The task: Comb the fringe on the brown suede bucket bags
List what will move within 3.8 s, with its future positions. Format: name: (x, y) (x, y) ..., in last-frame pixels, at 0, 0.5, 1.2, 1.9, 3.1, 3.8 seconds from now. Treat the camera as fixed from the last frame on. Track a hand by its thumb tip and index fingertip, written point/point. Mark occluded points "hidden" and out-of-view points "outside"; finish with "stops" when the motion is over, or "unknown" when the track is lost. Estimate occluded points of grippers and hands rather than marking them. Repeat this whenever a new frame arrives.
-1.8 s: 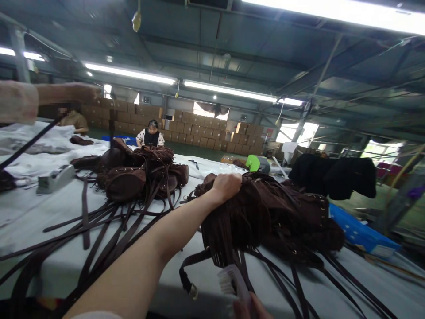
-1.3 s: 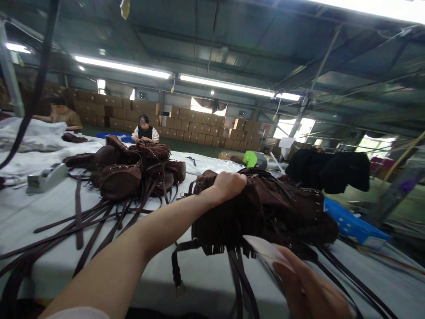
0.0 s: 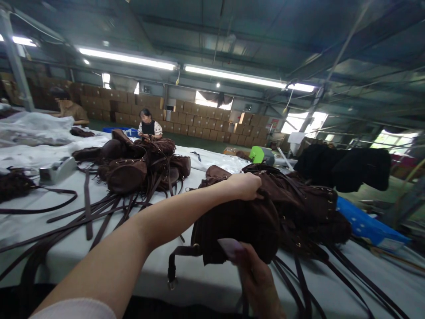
pale lilac plastic comb: (232, 249) (199, 298) (215, 259) hidden (218, 260) (201, 251)
brown suede fringed bucket bag: (236, 226) (236, 236) (210, 249) (204, 227) (206, 243) (205, 242)
left hand: (263, 200)/(255, 192) (258, 203)/(248, 196) (206, 248)/(214, 262) (214, 238)/(214, 232) (187, 262)/(185, 243) (172, 260)/(173, 266)
right hand: (238, 255)/(232, 249) (206, 287)/(200, 295) (216, 245)/(213, 257) unknown

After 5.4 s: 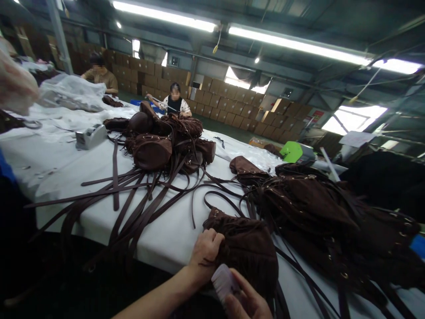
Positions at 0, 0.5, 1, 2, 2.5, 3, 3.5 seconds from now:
pale lilac plastic comb: hidden (227, 269) (242, 275) (271, 287) (291, 277) (286, 297) outside
brown suede fringed bucket bag: (242, 252) (239, 251) (232, 243) (243, 268) (268, 261) (261, 233) (245, 272)
left hand: (224, 250)/(224, 245) (232, 242)/(231, 248) (227, 265)/(226, 266) (260, 236)/(252, 233) (318, 227)/(290, 220) (279, 196)/(263, 195) (253, 230)/(255, 230)

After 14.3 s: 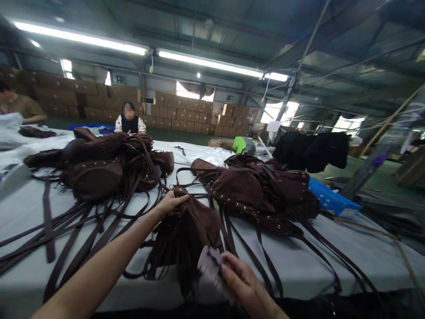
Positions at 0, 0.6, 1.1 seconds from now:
pale lilac plastic comb: (214, 269) (203, 247) (209, 259)
right hand: (217, 267)/(217, 276) (205, 242)/(204, 254) (210, 253)/(210, 266)

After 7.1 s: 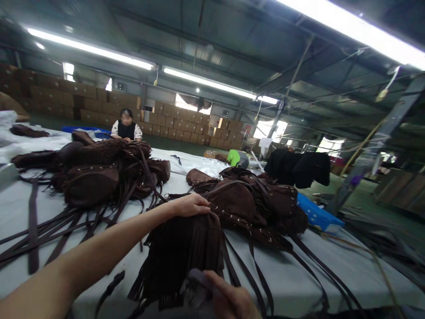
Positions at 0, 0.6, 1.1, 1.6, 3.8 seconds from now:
pale lilac plastic comb: (203, 285) (210, 258) (207, 243) (205, 230) hidden
brown suede fringed bucket bag: (183, 253) (181, 266) (177, 250) (179, 256) (202, 242)
left hand: (209, 211)/(199, 214) (212, 238)/(210, 243) (194, 222)/(196, 223) (212, 211)/(206, 214) (209, 216)/(209, 221)
right hand: (216, 293)/(205, 269) (212, 250)/(209, 240) unknown

